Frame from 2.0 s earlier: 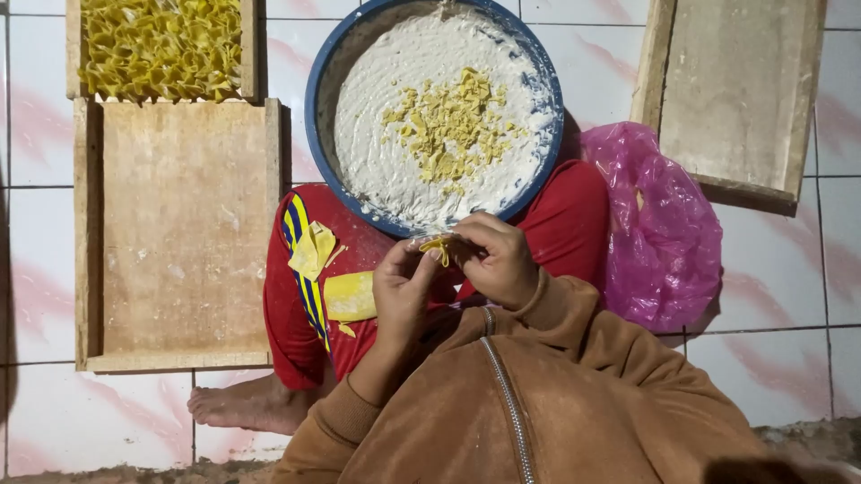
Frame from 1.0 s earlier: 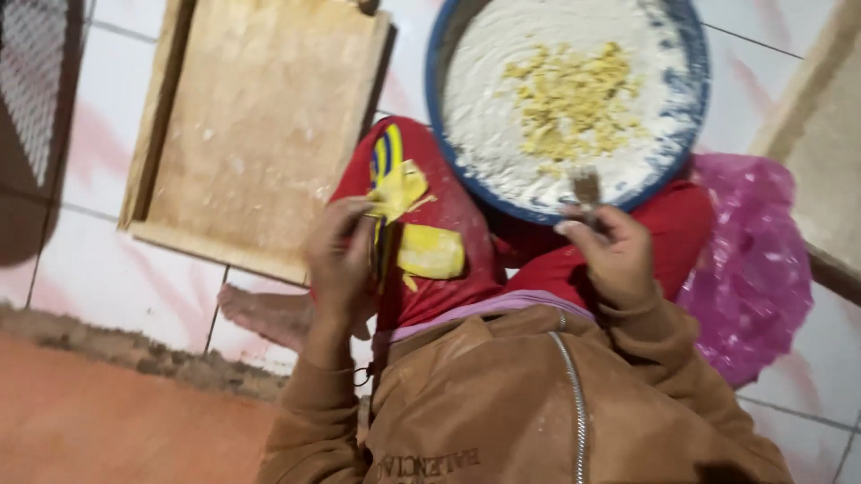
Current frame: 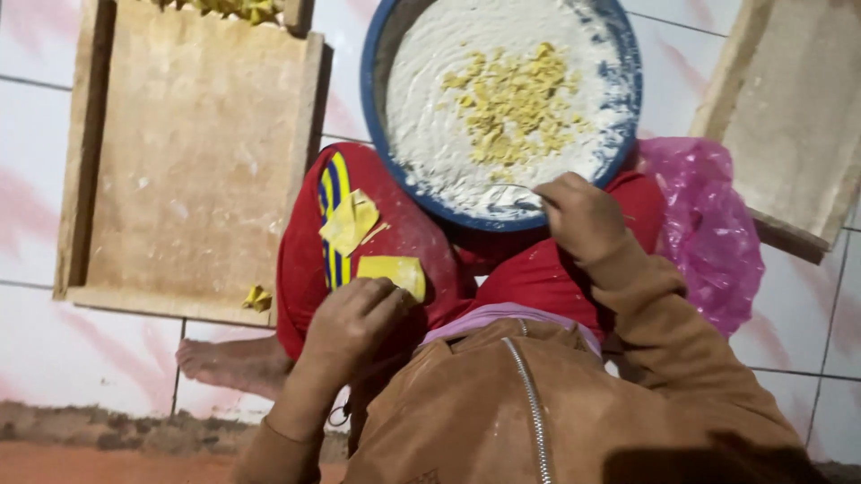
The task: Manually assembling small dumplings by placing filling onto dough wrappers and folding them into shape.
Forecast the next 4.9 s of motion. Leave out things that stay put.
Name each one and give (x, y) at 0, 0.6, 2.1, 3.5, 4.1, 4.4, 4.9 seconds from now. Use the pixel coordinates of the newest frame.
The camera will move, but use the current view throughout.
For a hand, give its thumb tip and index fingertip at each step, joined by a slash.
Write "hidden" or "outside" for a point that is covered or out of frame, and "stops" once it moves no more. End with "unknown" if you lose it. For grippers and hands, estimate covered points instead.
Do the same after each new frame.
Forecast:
metal fork: (525, 191) (525, 193) (513, 221) (510, 217) (494, 229) (474, 233) (544, 204)
yellow dumpling wrapper: (390, 276) (367, 272) (441, 218) (476, 247) (478, 239) (483, 241) (285, 242)
left hand: (406, 301)/(403, 296) (346, 279)/(352, 281) (407, 203)/(428, 198) (458, 255)/(461, 235) (462, 250)/(464, 228) (470, 257)/(472, 238) (302, 245)/(284, 245)
right hand: (543, 198)/(535, 192) (538, 196)/(535, 206) (499, 237)/(501, 216) (502, 231)/(495, 226) (479, 244)/(483, 235) (476, 233)/(475, 231) (532, 221)/(529, 220)

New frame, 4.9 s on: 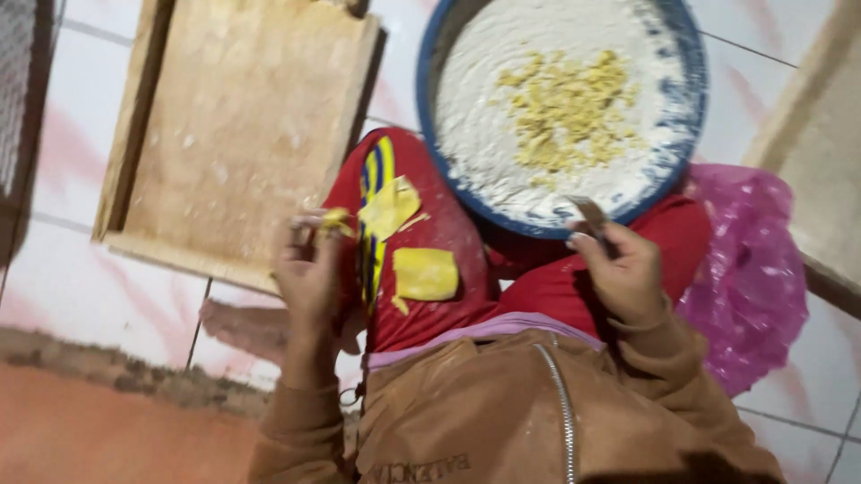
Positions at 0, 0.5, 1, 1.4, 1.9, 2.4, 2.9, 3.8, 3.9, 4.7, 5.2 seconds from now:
metal fork: (592, 219) (578, 225) (585, 201) (565, 201) (551, 216) (520, 204) (553, 210) (558, 217) (561, 217) (579, 203) (558, 206)
yellow dumpling wrapper: (334, 221) (269, 260) (274, 267) stops
yellow dumpling wrapper: hidden (429, 275) (429, 275) (429, 275) (404, 259) (489, 203) (471, 196) (517, 225) (520, 226) (530, 230) (537, 218)
left hand: (343, 226)/(326, 224) (263, 263)/(256, 266) (283, 254)/(278, 246) (436, 296)/(444, 288) (382, 257)/(394, 258) (466, 192)/(480, 187) (444, 190)/(460, 181) (503, 212)/(523, 208) (513, 217)/(526, 202) (523, 228)/(528, 216) (521, 227)/(522, 209)
right hand: (576, 235)/(574, 233) (566, 235)/(564, 242) (600, 222)/(591, 212) (587, 208)/(588, 217) (559, 216)/(553, 216) (543, 226)/(537, 210) (564, 228)/(562, 220) (550, 210)/(544, 213) (548, 213)/(547, 215) (557, 219)/(552, 220) (525, 237)/(541, 212)

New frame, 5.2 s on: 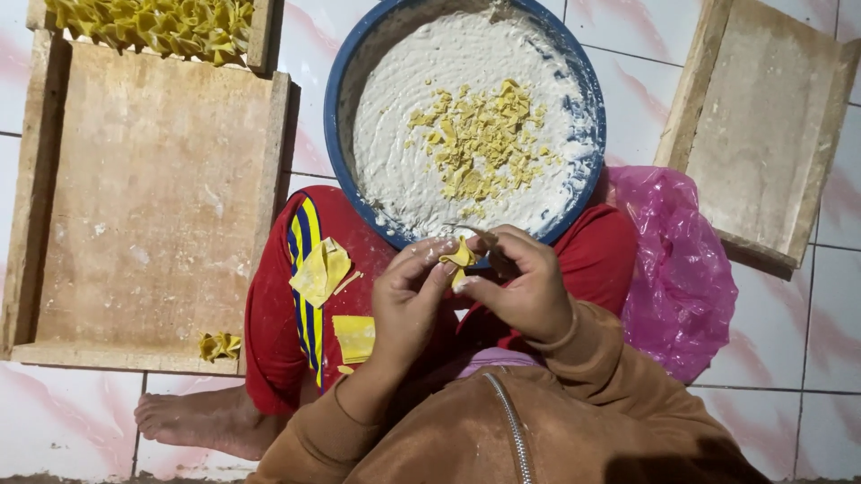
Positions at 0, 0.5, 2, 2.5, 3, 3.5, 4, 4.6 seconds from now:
metal fork: (482, 239) (454, 243) (485, 227) (517, 215) (507, 224) (480, 232) (489, 233) (472, 227)
yellow dumpling wrapper: (460, 258) (454, 261) (471, 274) (180, 334) (205, 341) (189, 346) stops
yellow dumpling wrapper: hidden hidden hidden (388, 331) (388, 331) (388, 331) (386, 331) (335, 288)
left hand: (452, 265)/(450, 247) (453, 268)/(450, 251) (475, 291)/(477, 278) (185, 328)/(181, 335) (206, 347)/(206, 349) (375, 346)/(386, 331) (381, 342)/(376, 332) (301, 290)/(310, 282)
right hand: (456, 276)/(467, 248) (467, 252)/(456, 248) (483, 242)/(468, 244) (510, 237)/(500, 238) (504, 239)/(494, 241) (510, 226)/(493, 227) (513, 235)/(506, 254) (496, 231)/(482, 225)

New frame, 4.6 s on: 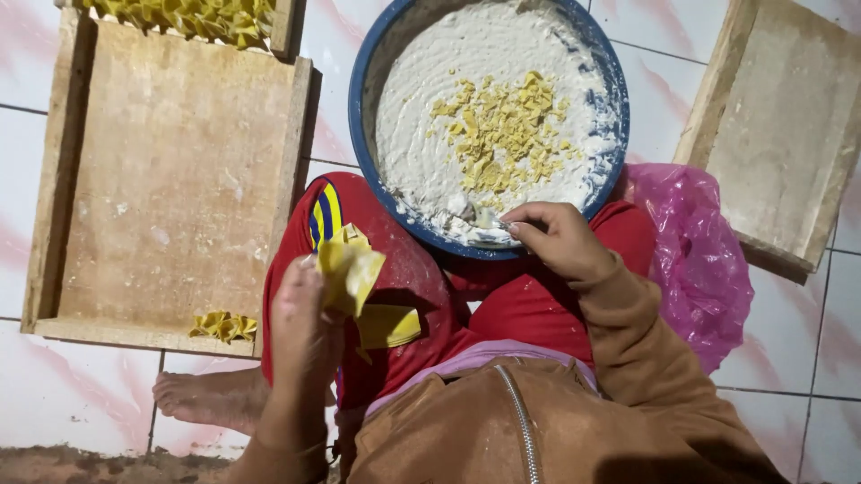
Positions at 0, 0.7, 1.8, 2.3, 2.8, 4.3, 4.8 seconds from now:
metal fork: (487, 219) (465, 233) (509, 234) (484, 297) (510, 265) (512, 270) (534, 220)
yellow dumpling wrapper: (348, 276) (440, 233) (440, 235) (473, 236) (479, 235) (485, 256) (494, 257)
left hand: (319, 275)/(328, 267) (416, 227)/(434, 222) (410, 237)/(425, 221) (434, 240)/(447, 224) (452, 237)/(472, 215) (484, 260)/(487, 240) (481, 261)/(482, 242)
right hand: (511, 224)/(498, 217) (493, 248)/(485, 237) (526, 244)/(522, 242) (492, 273)/(486, 266) (516, 260)/(508, 245) (504, 261)/(500, 262) (526, 239)/(520, 230)

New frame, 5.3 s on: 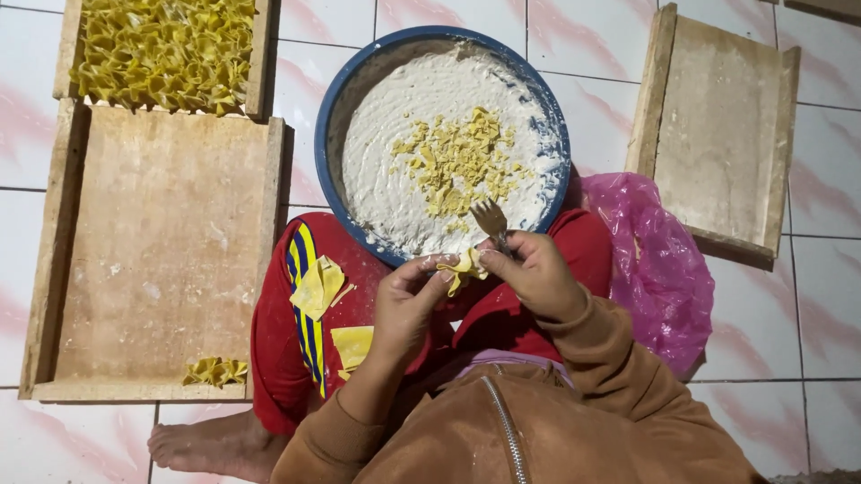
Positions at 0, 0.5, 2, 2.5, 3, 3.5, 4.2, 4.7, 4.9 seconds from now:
metal fork: (494, 226) (463, 251) (451, 216) (469, 215) (475, 232) (478, 241) (452, 242) (414, 262) (413, 265)
yellow dumpling wrapper: (461, 270) (450, 260) (331, 286) (182, 367) (173, 374) stops
yellow dumpling wrapper: hidden hidden hidden (368, 347) (368, 347) (373, 342) (336, 300) (400, 261) (395, 261)
left hand: (451, 274)/(449, 260) (444, 277)/(444, 254) (361, 283)/(359, 278) (184, 364)/(182, 367) (351, 375)/(341, 348) (375, 355)/(374, 351) (322, 304)/(314, 284) (374, 259)/(388, 241) (366, 262)/(380, 243)
right hand: (476, 254)/(476, 255) (452, 261)/(450, 255) (449, 243)/(444, 234) (463, 242)/(464, 241) (493, 239)/(487, 232) (492, 249)/(493, 257) (472, 242)/(463, 240) (439, 271)/(432, 263) (444, 272)/(435, 270)

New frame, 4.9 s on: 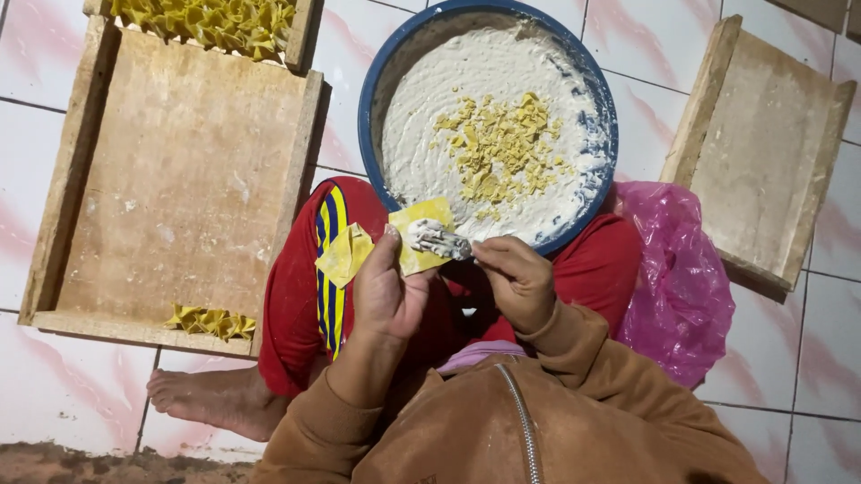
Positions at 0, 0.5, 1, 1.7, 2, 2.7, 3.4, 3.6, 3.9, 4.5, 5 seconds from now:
metal fork: (447, 242) (471, 265) (459, 273) (462, 277) (505, 224) (469, 239) (463, 250) (469, 238) (486, 225) (515, 206) (506, 217)
yellow dumpling wrapper: (425, 235) (439, 242) (447, 255) (446, 257) (460, 260) (464, 252) (456, 254) (449, 252) (459, 255) (238, 264) (175, 310)
left hand: (396, 232)/(411, 215) (405, 239)/(423, 223) (435, 247)/(458, 238) (449, 262)/(449, 243) (451, 266)/(454, 248) (455, 263)/(457, 241) (448, 259)/(442, 244) (446, 255)/(439, 242) (459, 264)/(451, 238) (247, 266)/(244, 265) (175, 308)/(168, 308)
right hand: (476, 254)/(469, 250) (469, 257)/(469, 249) (459, 253)/(453, 251) (472, 249)/(458, 253) (488, 242)/(483, 244) (463, 246)/(464, 241) (463, 244)/(463, 238) (457, 246)/(461, 232) (466, 246)/(469, 232) (504, 227)/(501, 221) (498, 237)/(496, 236)

